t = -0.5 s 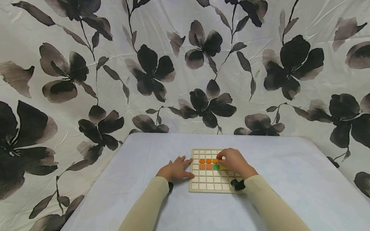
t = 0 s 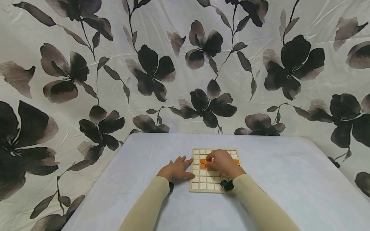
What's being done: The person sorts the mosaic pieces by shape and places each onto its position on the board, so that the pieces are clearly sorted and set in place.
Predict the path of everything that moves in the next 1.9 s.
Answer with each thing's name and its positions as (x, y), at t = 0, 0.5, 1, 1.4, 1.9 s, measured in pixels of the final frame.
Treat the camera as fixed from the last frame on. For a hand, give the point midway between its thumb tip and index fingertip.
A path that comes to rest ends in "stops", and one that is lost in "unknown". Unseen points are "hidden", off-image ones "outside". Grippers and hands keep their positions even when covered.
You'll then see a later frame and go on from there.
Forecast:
orange round mosaic piece: (208, 160) (200, 163) (197, 163) stops
right hand: (201, 162) (191, 164) stops

